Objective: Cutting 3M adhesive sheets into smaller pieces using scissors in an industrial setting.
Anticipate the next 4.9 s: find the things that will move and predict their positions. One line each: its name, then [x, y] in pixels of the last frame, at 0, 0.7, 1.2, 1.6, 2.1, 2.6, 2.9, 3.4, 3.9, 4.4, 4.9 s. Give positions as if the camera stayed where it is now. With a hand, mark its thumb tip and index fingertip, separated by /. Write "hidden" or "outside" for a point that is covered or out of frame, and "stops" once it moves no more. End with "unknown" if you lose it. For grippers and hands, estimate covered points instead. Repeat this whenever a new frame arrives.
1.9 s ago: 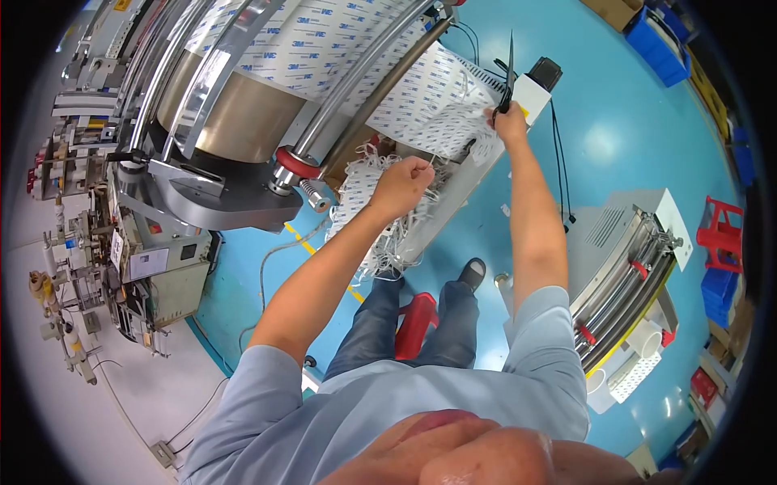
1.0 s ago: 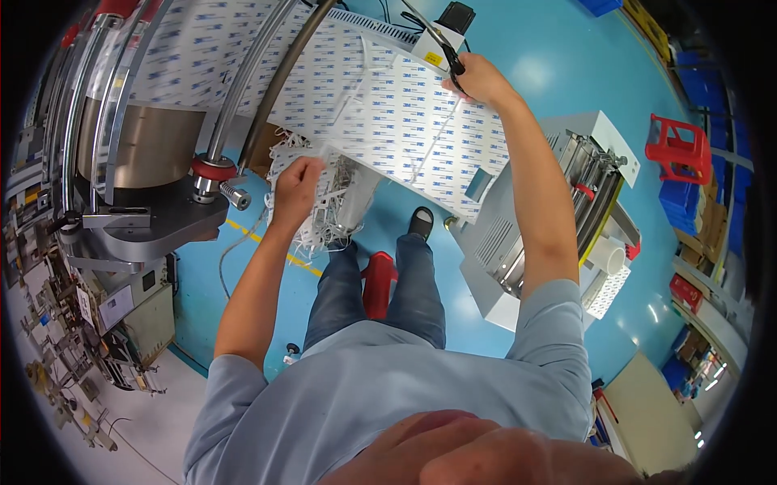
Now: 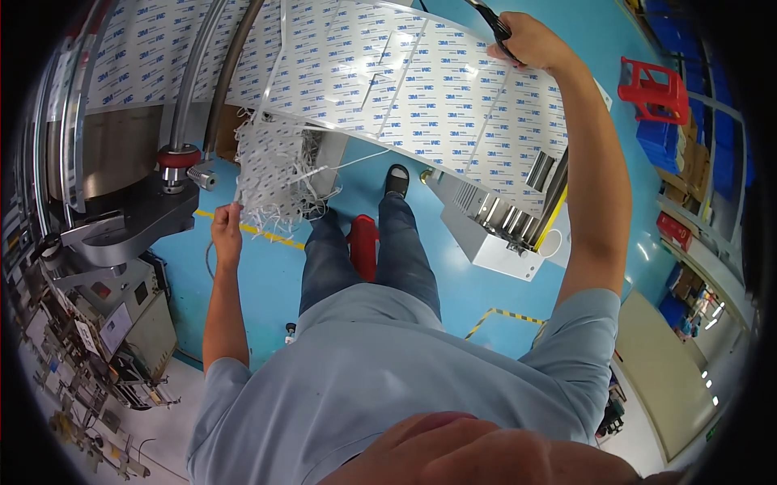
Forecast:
black-handled scissors: [483, 12] [483, 10] [471, 9] [482, 15] [489, 16] [489, 11] [492, 11] [503, 15] stops
long 3M adhesive sheet: [419, 87] [402, 82] [382, 85] [373, 79] [368, 76] [372, 76] [378, 76] [370, 76] [377, 74] [377, 75] [370, 80]
thin white waste strip: [240, 182] [234, 197] [223, 201] [208, 203] [211, 200] [208, 195] [215, 191] [294, 83] [303, 42] [301, 27] [258, 69]
left hand: [236, 205]/[241, 207] [230, 221]/[237, 226] [216, 223]/[221, 228] [202, 228]/[208, 234] [206, 218]/[208, 219] [205, 209]/[208, 207] [212, 208]/[213, 203] [232, 113]/[233, 112] [300, 22]/[303, 18] [293, 27]/[302, 23] [236, 81]/[236, 80]
right hand: [488, 48]/[504, 45] [498, 50]/[509, 43] [496, 48]/[505, 40] [509, 60]/[517, 50] [509, 58]/[519, 50] [510, 56]/[520, 47] [514, 55]/[521, 44] [526, 63]/[533, 43] stops

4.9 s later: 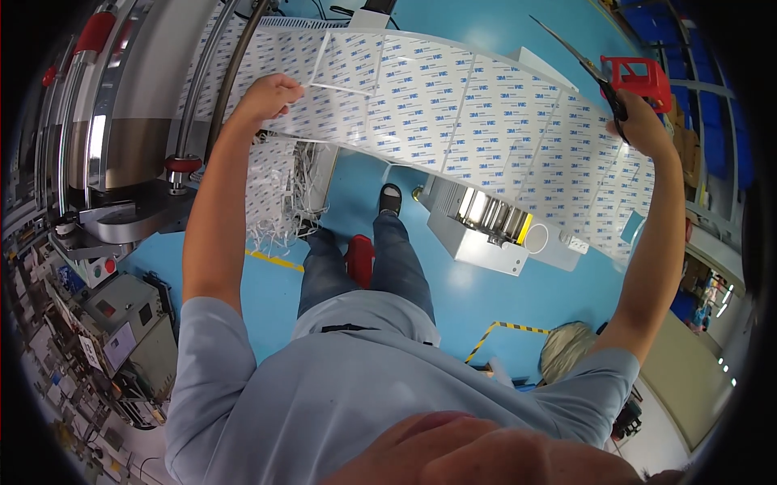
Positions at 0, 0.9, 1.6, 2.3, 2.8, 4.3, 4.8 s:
black-handled scissors: [600, 79] [614, 85] [622, 90] [643, 110] [645, 117] hidden hidden
long 3M adhesive sheet: [461, 115] [419, 99] [431, 100] [446, 113] [439, 108] hidden hidden
thin white waste strip: [325, 82] [269, 116] [240, 139] [235, 160] [213, 177] [205, 233] [164, 210]
left hand: [302, 92]/[298, 91] [245, 140]/[241, 139] [230, 177]/[229, 178] [214, 188]/[211, 190] [204, 200]/[204, 202] [180, 243]/[181, 242] [145, 218]/[134, 215]
right hand: [611, 125]/[616, 110] [628, 131]/[632, 106] [637, 134]/[634, 107] [662, 143]/[657, 118] [661, 155]/[657, 130] unknown

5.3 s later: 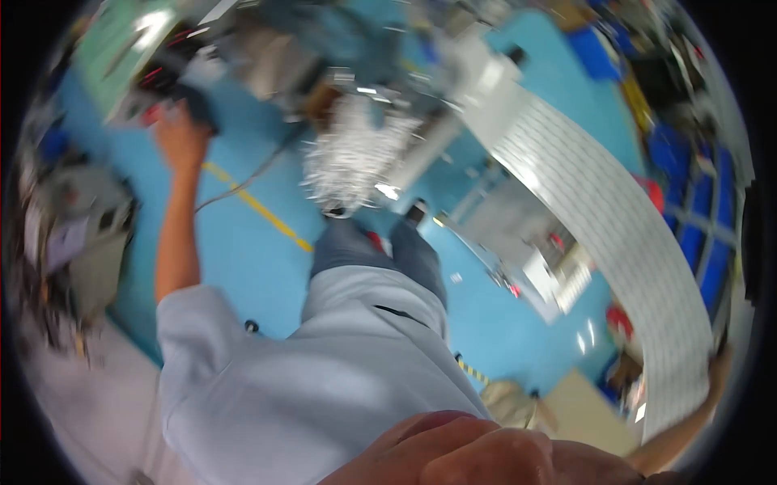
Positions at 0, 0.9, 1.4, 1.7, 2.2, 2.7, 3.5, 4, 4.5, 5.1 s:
black-handled scissors: hidden [720, 333] [698, 344] [683, 345] [671, 307] [595, 348] [521, 261] [529, 215] [533, 211] [554, 185]
long 3M adhesive sheet: hidden [624, 265] [640, 263] [640, 270] [594, 256] [591, 244] [598, 223] [605, 220] stops
left hand: [196, 124]/[183, 99] [491, 171]/[480, 172] [529, 165]/[530, 160] [532, 167]/[530, 159] [541, 164]/[541, 157] [551, 175]/[552, 167] [522, 155]/[520, 161] [533, 170]/[530, 167] stops

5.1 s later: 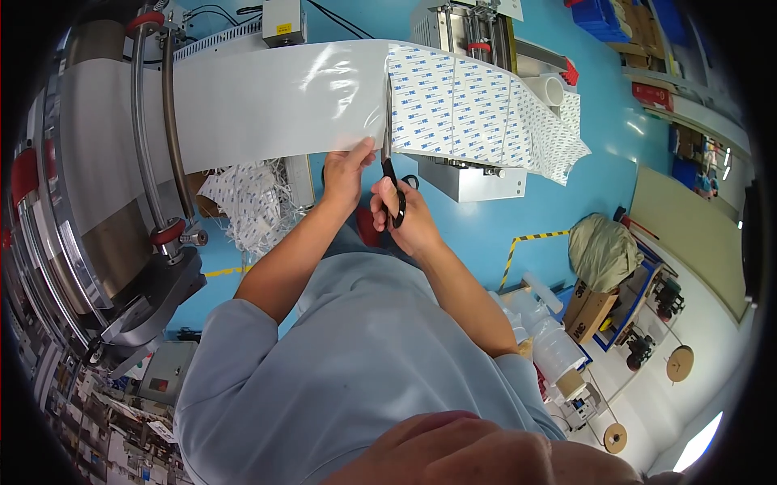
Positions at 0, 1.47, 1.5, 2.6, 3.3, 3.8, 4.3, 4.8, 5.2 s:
black-handled scissors: [387, 152] [456, 223] [455, 231] [460, 210] [457, 197] [457, 184] [464, 152] [465, 119] [473, 93]
long 3M adhesive sheet: [492, 112] [493, 116] [493, 116] [496, 123] [496, 119] [490, 118] [490, 117] [492, 115] [529, 128]
left hand: [369, 141]/[369, 137] [403, 125]/[395, 123] [405, 123]/[398, 120] [409, 137]/[398, 126] [410, 135]/[413, 133] [438, 143]/[436, 148] [438, 143]/[435, 152] [438, 145]/[435, 154] [429, 153]/[425, 165]
right hand: [384, 179]/[374, 194] [462, 260]/[440, 255] [463, 267]/[440, 261] [460, 244]/[449, 247] [459, 231]/[447, 235] [459, 213]/[443, 217] [462, 177]/[450, 186] [465, 142]/[453, 157] [468, 112]/[457, 127]

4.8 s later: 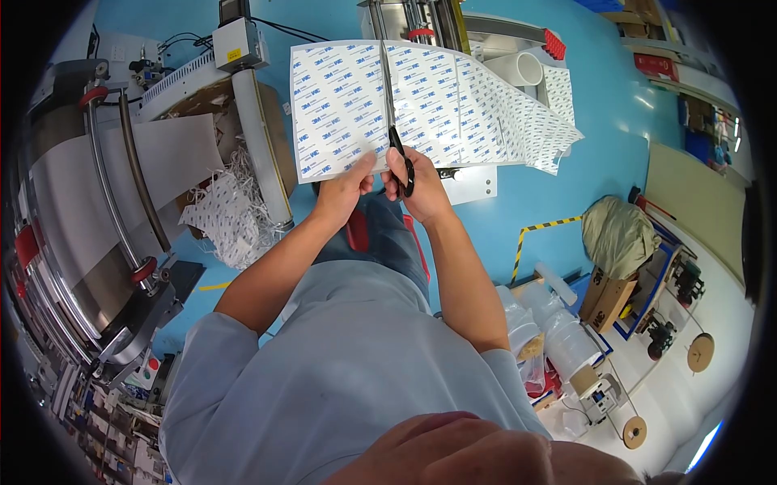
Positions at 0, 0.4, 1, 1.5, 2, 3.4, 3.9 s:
black-handled scissors: [391, 121] [395, 89] [607, 167] [577, 105] [559, 174] [477, 173] hidden
long 3M adhesive sheet: [443, 107] [490, 113] [490, 113] [493, 120] [492, 114] [504, 127] [526, 121]
small rectangular 3M sheet: hidden [336, 116] [594, 156] [566, 99] [556, 97] stops
left hand: [369, 156]/[371, 164] [360, 166]/[362, 178] [410, 145]/[389, 119] [396, 107]/[353, 105] [404, 103]/[365, 98] [375, 113]/[366, 113] [411, 119]/[401, 100]
right hand: [390, 148]/[386, 166] [388, 113]/[384, 131] [574, 178]/[579, 170] [565, 117]/[564, 121] [548, 183]/[545, 186] [466, 156]/[465, 156] [476, 148]/[469, 140]

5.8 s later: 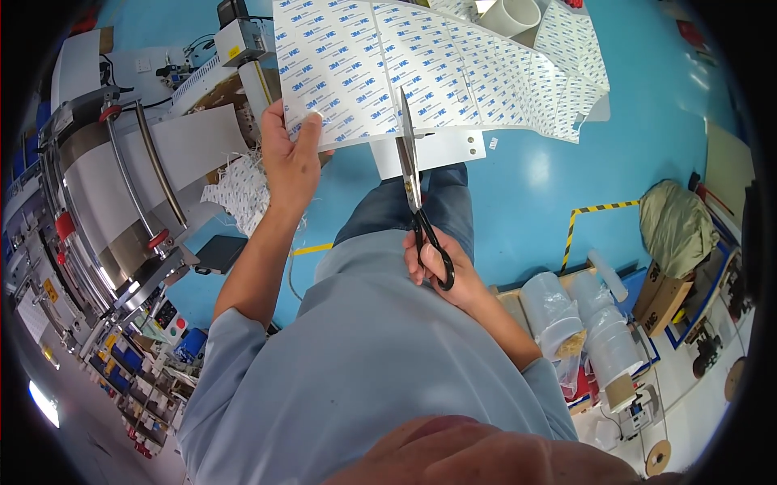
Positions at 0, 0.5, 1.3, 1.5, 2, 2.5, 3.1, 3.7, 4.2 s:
black-handled scissors: [414, 196] [413, 197] [411, 196] [412, 197] [410, 179] [403, 170] [400, 171] [400, 165] [399, 140]
left hand: [315, 115]/[301, 103] [313, 120]/[299, 106] [363, 124]/[362, 115] [369, 128]/[370, 124] [370, 134]/[372, 136] [366, 134]/[369, 136] [365, 138]/[369, 138] [364, 142]/[369, 143] [365, 146]/[368, 148]
right hand: [424, 245]/[409, 249] [420, 247]/[410, 250] [417, 245]/[410, 248] [417, 244]/[410, 246] [415, 223]/[408, 231] [408, 215]/[399, 221] [404, 221]/[393, 225] [406, 214]/[396, 220] [406, 177]/[396, 191]

